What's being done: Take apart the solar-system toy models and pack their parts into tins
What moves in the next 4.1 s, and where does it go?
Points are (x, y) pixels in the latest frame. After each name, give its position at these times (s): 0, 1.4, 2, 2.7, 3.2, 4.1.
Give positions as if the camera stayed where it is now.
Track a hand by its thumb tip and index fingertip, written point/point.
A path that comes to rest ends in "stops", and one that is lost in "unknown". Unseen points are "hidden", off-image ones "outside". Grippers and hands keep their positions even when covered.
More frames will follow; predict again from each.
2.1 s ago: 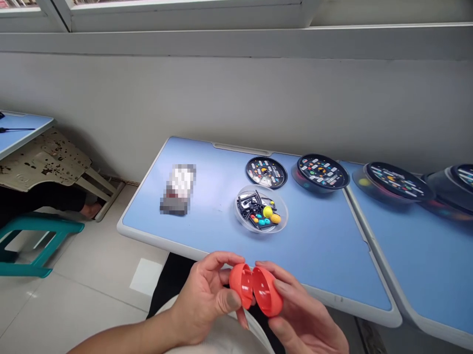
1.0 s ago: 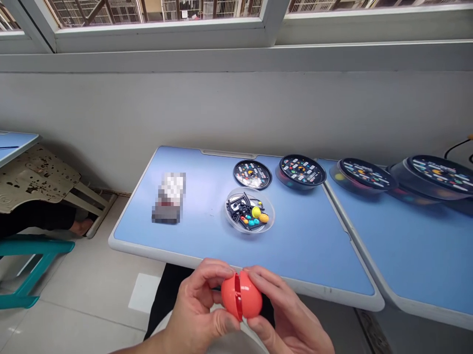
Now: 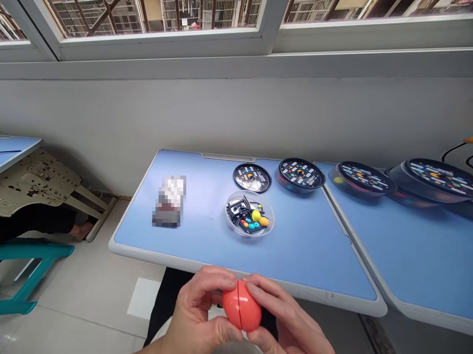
red plastic half-sphere shell: (231, 304) (231, 304) (229, 291) (227, 287) (229, 287) (243, 204)
red plastic half-sphere shell: (250, 306) hidden (244, 293) (251, 296) (255, 285) (259, 208)
left hand: (240, 340)/(234, 287) (243, 337)/(238, 285) (238, 310)/(235, 271) (223, 290)/(226, 261) (226, 290)/(233, 264) (244, 210)/(244, 197)

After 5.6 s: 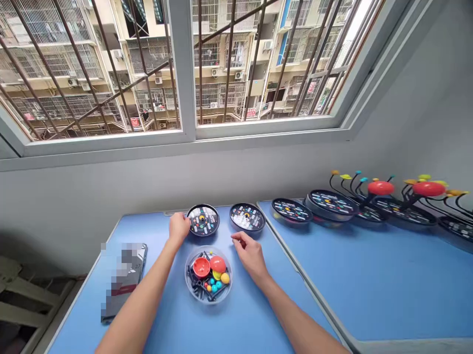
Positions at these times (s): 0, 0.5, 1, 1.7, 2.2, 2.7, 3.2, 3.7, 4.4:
round black printed lid: (202, 219) (211, 266) (208, 272) (210, 271) (209, 270) (208, 271) (224, 246) (235, 252) (221, 262)
left hand: (191, 217)/(187, 216) (189, 255)/(187, 263) (186, 262)/(193, 251) (189, 259)/(196, 247) (188, 259)/(193, 246) (188, 257)/(195, 247) (188, 246)/(193, 242) (206, 267)/(209, 273) (194, 263)/(198, 254)
right hand: (234, 239)/(231, 239) (225, 247)/(223, 249) (223, 253)/(216, 251) (226, 253)/(218, 253) (224, 251)/(216, 250) (222, 252)/(215, 251) (231, 237)/(232, 244) (235, 247)/(237, 250) (228, 247)/(226, 251)

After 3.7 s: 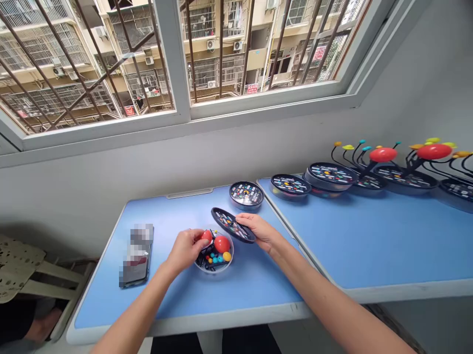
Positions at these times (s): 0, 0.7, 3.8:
round black printed lid: (233, 224) (220, 234) (212, 241)
left hand: (207, 239)/(210, 244) (195, 236)/(199, 229) (225, 265)/(213, 236)
right hand: (233, 220)/(235, 223) (226, 220)/(225, 225) (215, 226)/(215, 227)

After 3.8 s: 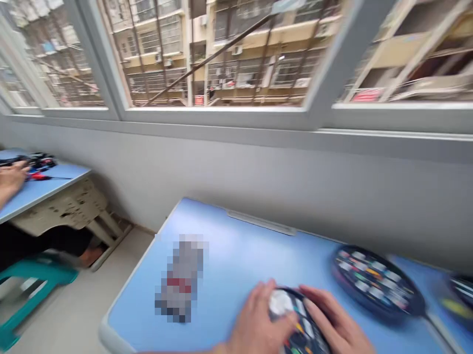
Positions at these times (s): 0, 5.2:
round black printed lid: (296, 323) outside
left hand: outside/(298, 315) outside/(285, 316)
right hand: (314, 307)/(301, 299) outside

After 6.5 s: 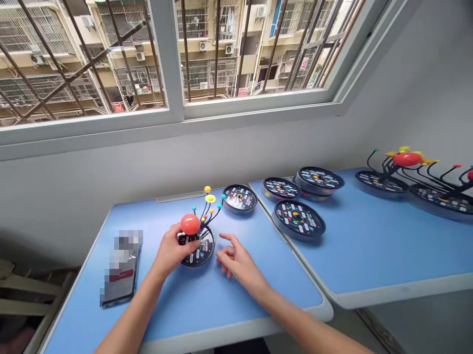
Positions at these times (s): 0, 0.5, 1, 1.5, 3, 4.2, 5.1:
solar-system model with black base and long planet arms: (197, 247) (197, 248) (193, 250) (187, 253) (187, 251) (187, 255) (185, 250)
red sun ball: (191, 224) (189, 223) (186, 224) (183, 227) (183, 226) (179, 228) (242, 180)
bunch of short black arms with small planets: (202, 219) (207, 229) (202, 231) (199, 235) stops
left hand: (199, 241)/(196, 230) (199, 229)/(202, 228) (196, 230)/(200, 231) (194, 242)/(196, 234) (179, 251)/(183, 235) (184, 234)/(189, 241) (185, 236)/(191, 236)
right hand: (218, 252)/(218, 238) (211, 246)/(216, 233) (206, 246)/(204, 232) (199, 242)/(200, 240) (212, 293)/(220, 292) (180, 242)/(174, 234) (236, 190)/(237, 183)

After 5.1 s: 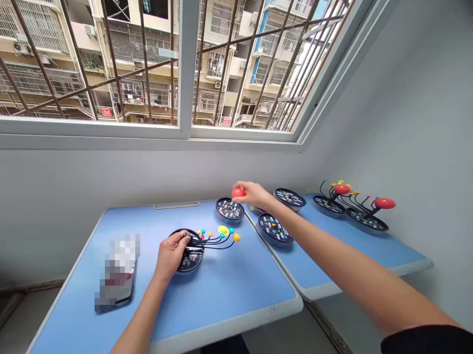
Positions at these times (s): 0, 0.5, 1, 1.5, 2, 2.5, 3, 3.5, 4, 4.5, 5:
red sun ball: (238, 193) (234, 210) (234, 213) (231, 212) stops
bunch of short black arms with small planets: (202, 237) (202, 237) (202, 237) (202, 237) (202, 237) (202, 237) (189, 240) (188, 239) (189, 235) (241, 206) hidden
left hand: (189, 237)/(193, 239) (190, 242)/(190, 230) (173, 255)/(177, 241) (194, 281)/(191, 251) (175, 270)/(180, 265) (177, 262)/(180, 256) (186, 249)/(186, 241) (187, 243)/(187, 254) (186, 248)/(190, 251) (186, 246)/(189, 249) (186, 246)/(188, 245)
right hand: (232, 200)/(233, 194) (229, 215)/(232, 207) (233, 220)/(234, 209) (232, 220)/(232, 207) (237, 219)/(241, 208) (213, 223)/(213, 216) (188, 244)/(186, 240) (186, 243)/(190, 242) (188, 236)/(191, 237) (226, 204)/(229, 207) (231, 238)/(231, 239)

